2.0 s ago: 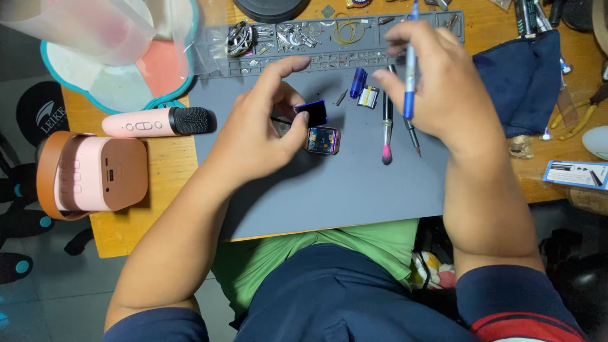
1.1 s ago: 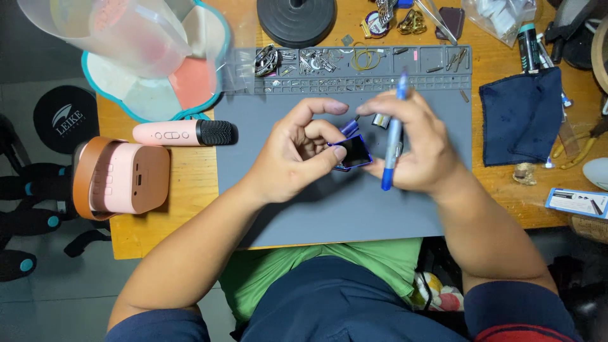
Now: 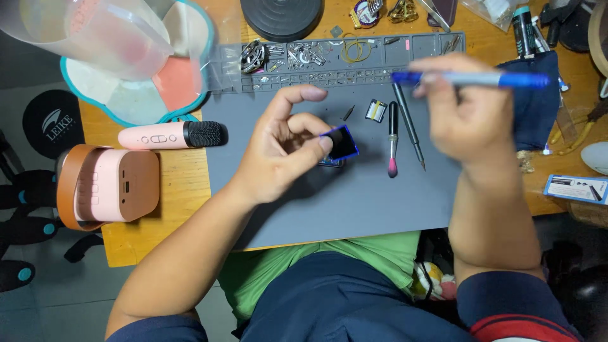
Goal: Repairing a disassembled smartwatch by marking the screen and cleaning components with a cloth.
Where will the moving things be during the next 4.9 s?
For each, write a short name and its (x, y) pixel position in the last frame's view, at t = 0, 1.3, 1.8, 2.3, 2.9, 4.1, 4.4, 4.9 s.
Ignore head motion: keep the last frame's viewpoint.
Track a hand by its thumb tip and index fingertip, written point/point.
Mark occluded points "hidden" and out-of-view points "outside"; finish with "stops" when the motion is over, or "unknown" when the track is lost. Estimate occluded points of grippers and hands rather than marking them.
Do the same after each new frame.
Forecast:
black smartwatch screen with blue edge: (341, 143) (349, 117) (345, 125) (313, 122) hidden hidden hidden hidden
blue and silver marker pen: (472, 79) (448, 129) stops
blue marker cap: (407, 78) (456, 106) stops
navy cleaning cloth: (534, 103) (522, 103) (520, 76) (341, 124) (373, 113) (341, 137) (333, 138) (337, 126)
left hand: (326, 149)/(321, 95) (331, 125)/(324, 85) (330, 138)/(310, 97) (317, 134)/(288, 101) (330, 138)/(312, 89) (312, 127)/(314, 121) (307, 115)/(317, 125) (293, 100)/(314, 94)
right hand: (430, 75)/(415, 68) (527, 106)/(543, 97) (553, 92)/(551, 86) (358, 134)/(359, 112) (381, 104)/(373, 89) (347, 123)/(342, 116) (344, 128)/(342, 111) (357, 117)/(344, 101)

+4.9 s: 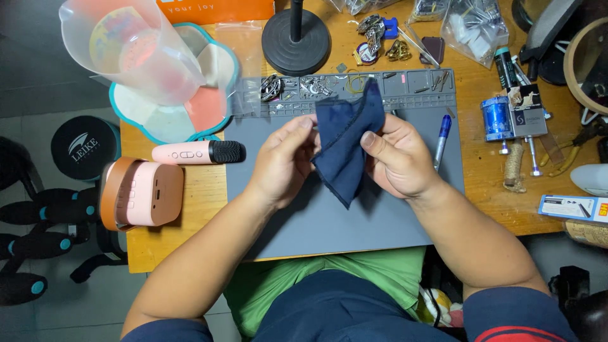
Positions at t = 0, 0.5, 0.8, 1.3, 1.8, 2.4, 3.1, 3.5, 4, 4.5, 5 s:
navy cleaning cloth: (347, 141) (352, 131) (348, 139) (352, 141) (352, 137) (351, 139) (360, 140) (359, 139) (356, 146) (354, 145) (350, 149)
left hand: (308, 121)/(325, 117) (317, 137)/(315, 109) (327, 150)/(325, 145) (316, 152)/(338, 117) (334, 154)/(331, 148) (334, 150)/(334, 148) (334, 153)/(337, 148) (335, 152)/(336, 144) (336, 153)/(335, 131) (334, 153)/(336, 143) (334, 155)/(336, 146)
right hand: (361, 136)/(350, 122) (356, 153)/(352, 141) (355, 158)/(353, 143) (368, 137)/(358, 128) (370, 136)/(370, 124) (359, 144)/(357, 132) (358, 149)/(355, 136) (354, 150)/(353, 133) (358, 151)/(356, 133) (354, 149)/(353, 143) (346, 148)/(349, 140)

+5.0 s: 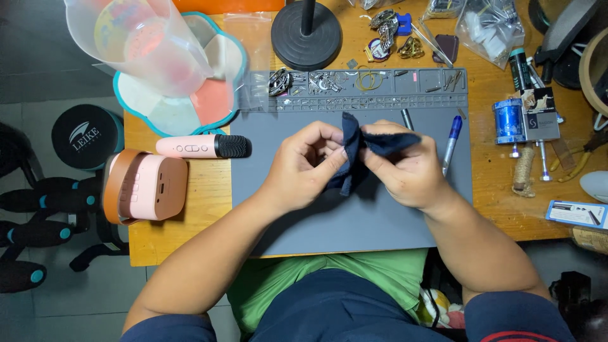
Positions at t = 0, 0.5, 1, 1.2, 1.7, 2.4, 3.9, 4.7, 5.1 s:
left hand: (344, 151)/(346, 142) (344, 149)/(340, 149) (344, 149)/(339, 157) (348, 155)/(342, 158) (340, 145)/(340, 149) (338, 154)/(343, 146) (340, 157)/(344, 153) (344, 159)/(339, 165) (346, 160)/(336, 166)
right hand: (357, 145)/(361, 136) (362, 152)/(365, 138) (369, 139)/(367, 139) (359, 149)/(365, 146) (363, 147)/(371, 140) (369, 142)/(367, 137) (371, 140)/(375, 155) (368, 143)/(368, 160) (364, 147)/(365, 154)

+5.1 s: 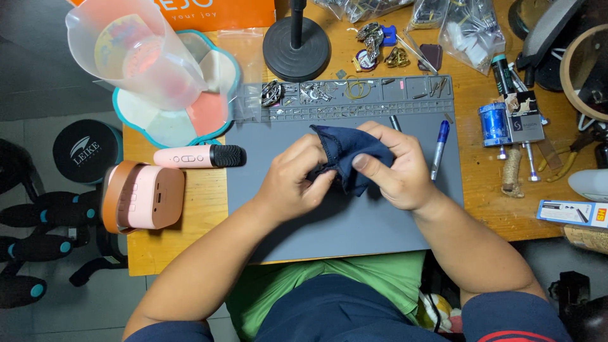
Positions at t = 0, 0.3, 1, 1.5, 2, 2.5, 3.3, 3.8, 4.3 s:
navy cleaning cloth: (350, 154) (350, 152) (349, 151) (349, 151) (349, 149) (344, 139) (347, 143) (343, 142) (339, 148)
left hand: (335, 164)/(326, 170) (334, 161)/(327, 166) (335, 156)/(331, 167) (333, 156)/(332, 168) (331, 156)/(330, 169) (328, 151)/(327, 155) (333, 156)/(331, 158) (330, 159)/(324, 160) (341, 158)/(327, 163)
right hand: (351, 151)/(354, 158) (361, 146)/(352, 155) (353, 146)/(351, 156) (355, 154)/(349, 159) (359, 151)/(359, 149) (364, 141)/(360, 145) (357, 147)/(368, 119) (371, 135)/(368, 133) (358, 151)/(357, 146)

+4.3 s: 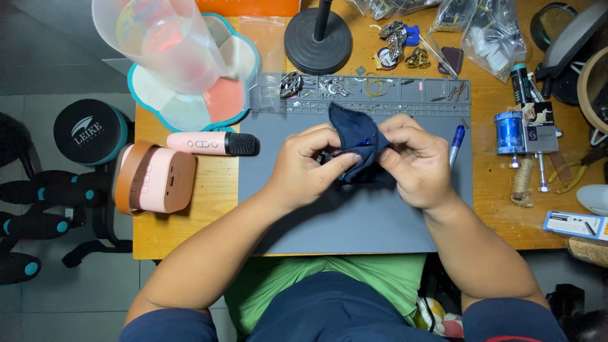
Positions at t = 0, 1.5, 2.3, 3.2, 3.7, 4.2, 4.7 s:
left hand: (360, 154)/(345, 158) (346, 149)/(347, 144) (345, 144)/(350, 132) (349, 145)/(357, 142) (345, 148)/(349, 135) (349, 153)/(353, 127) (349, 147)/(357, 122)
right hand: (376, 149)/(375, 144) (370, 145)/(366, 152) (358, 148)/(360, 123) (363, 162)/(372, 147) (368, 157)/(361, 136) (361, 162)/(358, 144) (360, 171)/(354, 163)

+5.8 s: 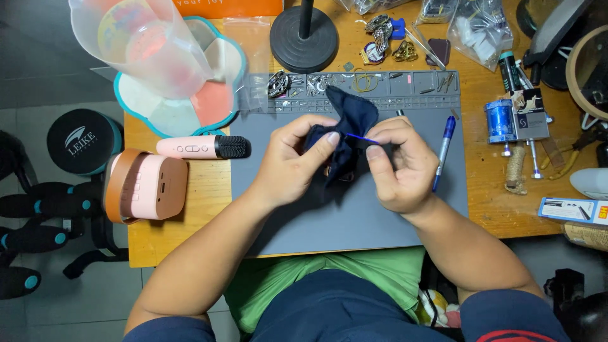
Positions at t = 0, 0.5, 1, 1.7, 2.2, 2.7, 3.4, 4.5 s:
black smartwatch screen with blue edge: (361, 139) (387, 119) (351, 154) (336, 169) (336, 169) (337, 168) (337, 168) (343, 170)
navy cleaning cloth: (343, 135) (276, 136) (262, 132) (262, 132) (262, 132) (262, 132) (262, 132) (271, 115)
left hand: (334, 137)/(337, 127) (266, 127)/(253, 88) (316, 188)/(322, 142) (320, 173)/(315, 151) (321, 171)/(315, 152) (322, 179)/(318, 152) (323, 178)/(319, 153) (303, 179)/(301, 151)
right hand: (371, 143)/(370, 142) (407, 123)/(401, 111) (358, 170)/(353, 142) (340, 186)/(338, 158) (340, 184)/(337, 157) (343, 183)/(339, 158) (344, 183)/(338, 158) (344, 184)/(342, 170)

